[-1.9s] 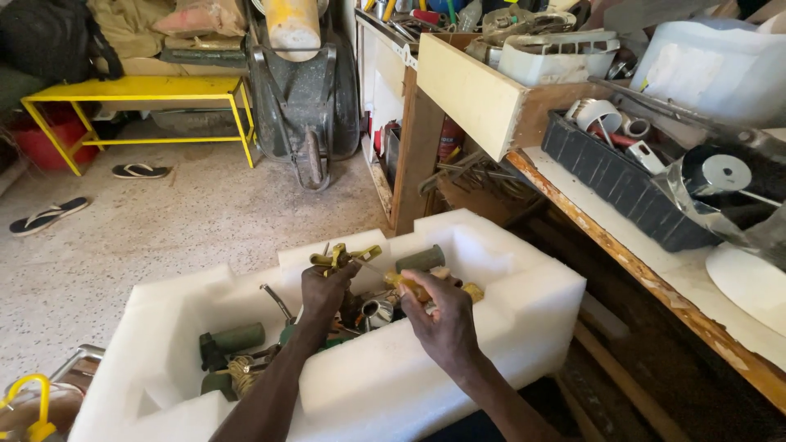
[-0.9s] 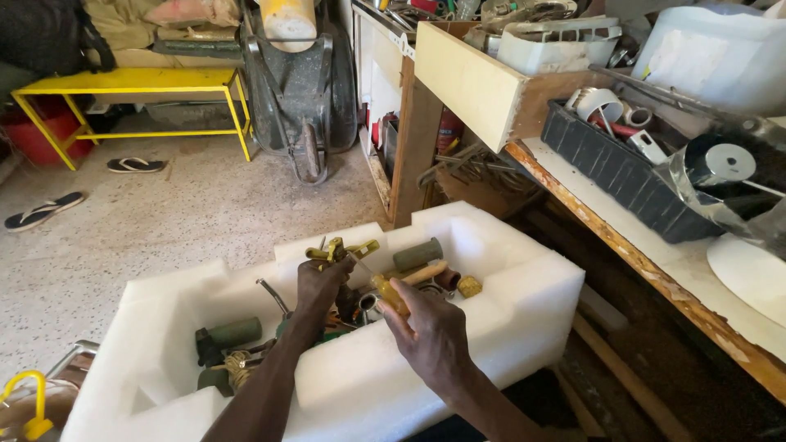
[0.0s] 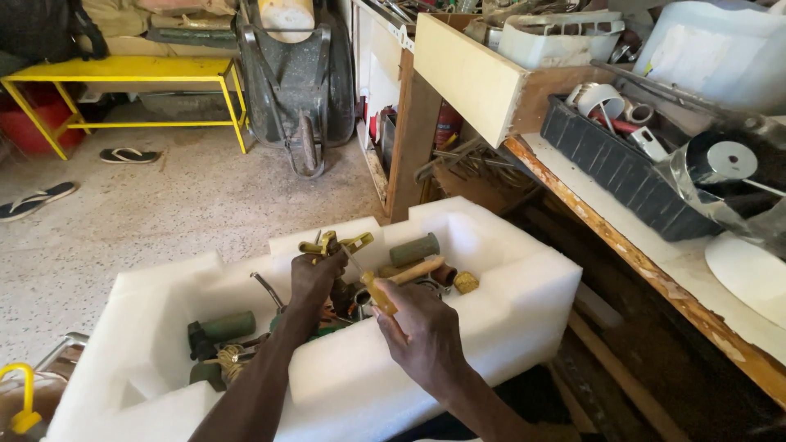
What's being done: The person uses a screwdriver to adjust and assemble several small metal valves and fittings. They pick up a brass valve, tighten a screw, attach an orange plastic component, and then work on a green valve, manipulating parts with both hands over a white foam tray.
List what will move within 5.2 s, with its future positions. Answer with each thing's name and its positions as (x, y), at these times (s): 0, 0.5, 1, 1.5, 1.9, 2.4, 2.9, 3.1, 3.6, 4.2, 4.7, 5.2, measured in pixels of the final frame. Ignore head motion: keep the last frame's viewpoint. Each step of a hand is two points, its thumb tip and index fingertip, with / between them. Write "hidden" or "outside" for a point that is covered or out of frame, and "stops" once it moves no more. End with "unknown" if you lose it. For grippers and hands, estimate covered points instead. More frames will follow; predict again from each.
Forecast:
brass sprinkler valve: (328, 249) (327, 249) (328, 249) (329, 249) (328, 248) (330, 248) (329, 247) (327, 247) (309, 252) (312, 250) (303, 249) (302, 247)
yellow-handled screwdriver: (376, 291) (381, 280) (376, 290) (379, 290) (380, 289) (376, 295) (379, 293) (379, 292) (398, 290) (370, 262) (361, 269) (355, 271)
left hand: (342, 257)/(342, 264) (343, 254)/(341, 266) (342, 255)/(340, 267) (344, 256)/(343, 264) (343, 256)/(342, 266) (342, 256)/(342, 266) (344, 252)/(341, 268) (343, 251)/(342, 266) (308, 237)/(317, 229) (297, 227)/(310, 223) (293, 226)/(306, 226) (298, 225)/(309, 241)
right hand: (378, 312)/(382, 279) (376, 295)/(396, 274) (381, 318)/(379, 285) (387, 316)/(387, 287) (376, 305)/(395, 294) (378, 318)/(382, 290) (383, 313)/(393, 290) (385, 313)/(390, 289) (412, 301)/(415, 280) (378, 278)/(386, 257) (362, 280)/(379, 272) (360, 296)/(373, 264)

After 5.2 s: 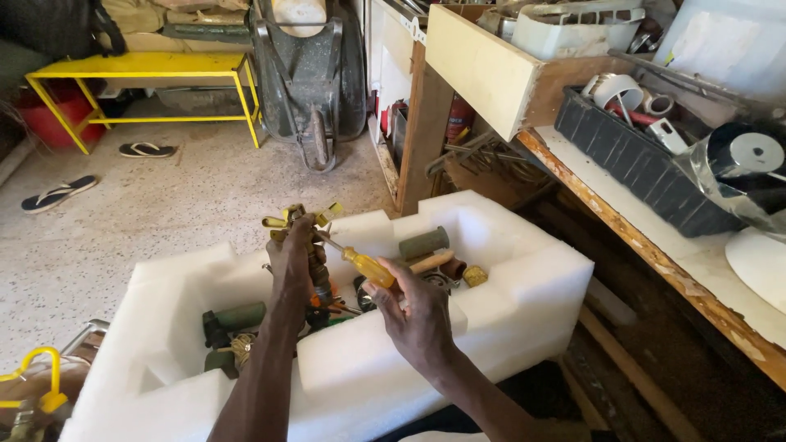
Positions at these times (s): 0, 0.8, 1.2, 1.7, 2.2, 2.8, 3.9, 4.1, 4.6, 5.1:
brass sprinkler valve: (311, 241) (309, 240) (311, 241) (310, 239) (312, 239) (267, 243) (260, 248) (259, 250) stops
yellow-handled screwdriver: (364, 264) (363, 265) (365, 266) (363, 268) (364, 269) (389, 263) (356, 271) (345, 276) (325, 257) (329, 261)
left hand: (308, 218)/(318, 234) (310, 219)/(319, 234) (309, 218)/(319, 235) (307, 218)/(319, 233) (308, 216)/(320, 233) (243, 214)/(256, 221) (216, 230)/(242, 227) (214, 231)/(241, 226) (201, 236)/(227, 227) (206, 237)/(231, 229)
right hand: (368, 289)/(381, 258) (373, 282)/(384, 260) (373, 285)/(385, 277) (366, 292)/(380, 277) (368, 295)/(370, 264) (396, 265)/(394, 255) (364, 270)/(373, 281) (347, 280)/(354, 275) (344, 250)/(346, 286) (351, 248)/(352, 282)

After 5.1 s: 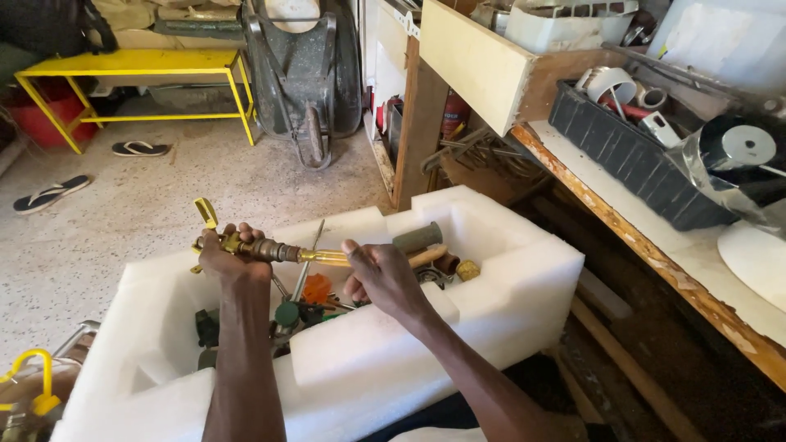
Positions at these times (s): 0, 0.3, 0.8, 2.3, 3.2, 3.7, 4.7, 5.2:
brass sprinkler valve: (249, 248) (248, 247) (252, 247) (269, 231) (235, 259) (256, 249) stops
yellow-handled screwdriver: (324, 257) (324, 255) (325, 253) (341, 236) (314, 268) (329, 261) stops
left hand: (200, 234)/(225, 226) (200, 233)/(226, 225) (204, 235)/(229, 226) (226, 219)/(253, 212) (197, 246)/(217, 238) (213, 237)/(239, 229) stops
right hand: (345, 244)/(347, 277) (343, 263)/(349, 255) (349, 246)/(351, 270) (360, 250)/(362, 225) (327, 282)/(336, 254) (347, 266)/(352, 258) (344, 265)/(345, 265) (345, 263)/(349, 278)

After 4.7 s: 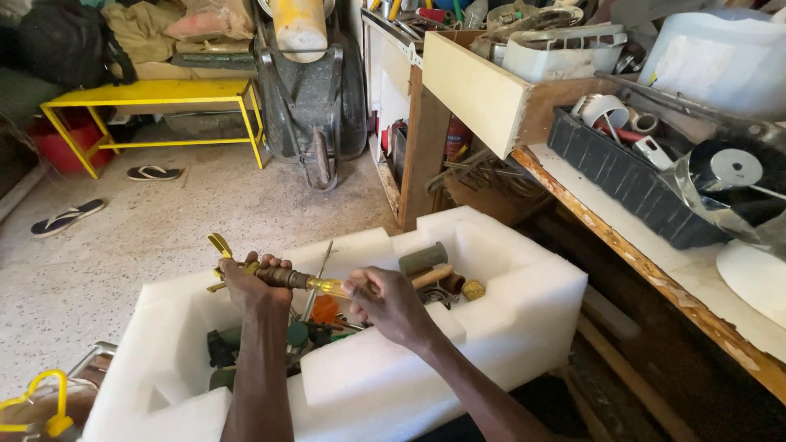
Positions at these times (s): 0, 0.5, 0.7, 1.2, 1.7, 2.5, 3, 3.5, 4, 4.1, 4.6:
right hand: (347, 287)/(348, 287) (348, 285)/(352, 299) (356, 300)/(354, 270) (351, 306)/(355, 272) (352, 292)/(358, 271) (355, 300)/(352, 285) (353, 294)/(351, 281) (353, 288)/(359, 309) (349, 280)/(360, 317) (343, 296)/(353, 281) (350, 307)/(353, 277)

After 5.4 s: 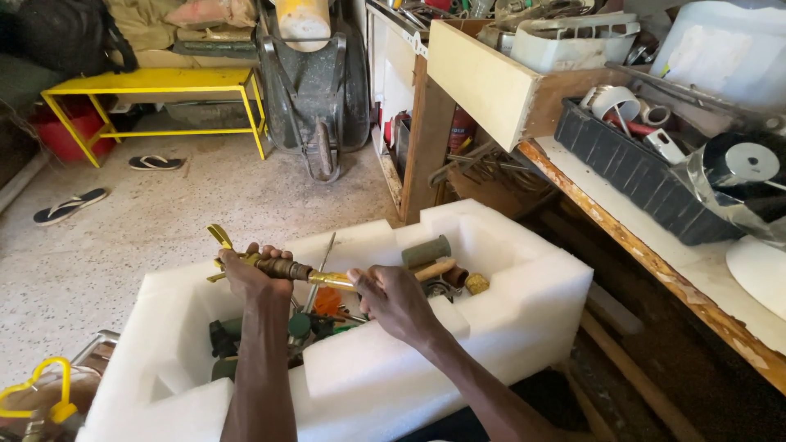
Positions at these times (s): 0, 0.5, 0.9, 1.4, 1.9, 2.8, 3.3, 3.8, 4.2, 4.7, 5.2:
brass sprinkler valve: (265, 264) (266, 265) (267, 264) (224, 218) (385, 198) (457, 308) stops
yellow-handled screwdriver: (332, 280) (335, 282) (342, 298) (372, 328) (386, 415) (390, 420) (405, 425) (402, 426) (399, 418) stops
white foam tray: (355, 324) (355, 324) (355, 324) (360, 321) (359, 336) (364, 335) (368, 333) (368, 336) (367, 331) stops
green and black plastic sprinkler head: (322, 324) (322, 324) (322, 324) (322, 324) (322, 324) (322, 324) (324, 311) (325, 302) (350, 302) (344, 304) (344, 304)
green sprinkler with metal arms and spike: (298, 324) (298, 324) (298, 324) (298, 324) (298, 324) (298, 324) (313, 345) (297, 376) (289, 314) (288, 341) (296, 336)
left hand: (220, 252)/(249, 244) (223, 249)/(252, 244) (221, 244)/(252, 240) (164, 189)/(196, 185) (390, 202)/(391, 229) (406, 282)/(409, 277) (366, 375)/(366, 352) (342, 318)/(326, 274) (366, 300)/(343, 259) (338, 370)/(330, 374) (340, 373)/(334, 384)
right hand: (354, 276)/(358, 296) (352, 288)/(354, 282) (357, 317)/(371, 305) (388, 356)/(397, 347) (409, 435)/(428, 417) (422, 435)/(425, 418) outside/(440, 428) (424, 430)/(432, 421) (411, 427)/(430, 414) (418, 419)/(434, 417) (416, 422)/(431, 413)

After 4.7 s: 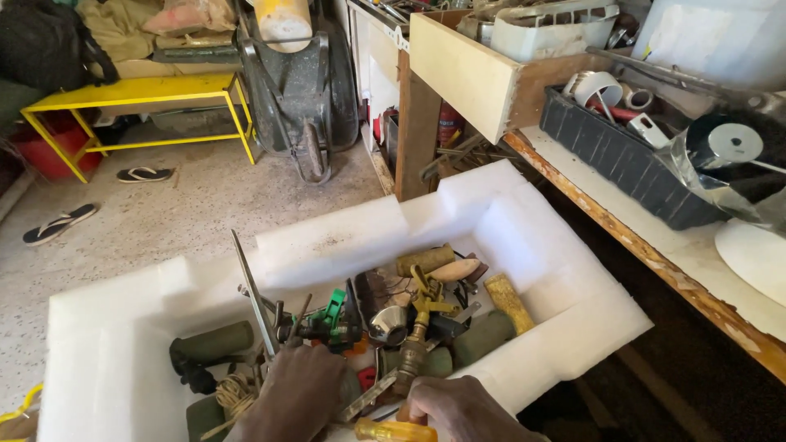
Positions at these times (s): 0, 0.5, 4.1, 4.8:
yellow-handled screwdriver: (386, 431) (385, 428) (378, 419) (368, 373)
green sprinkler with metal arms and spike: (273, 359) (283, 352) (364, 315) (364, 315)
small dark green valve: (192, 367) (192, 367) (201, 379) (213, 318)
left hand: (326, 383)/(319, 388) (330, 385)/(324, 397) (244, 344)/(208, 362) (206, 316)/(202, 298)
right hand: (404, 430)/(420, 428) (402, 434)/(417, 424) (390, 427)/(407, 416) (370, 376)/(390, 383)

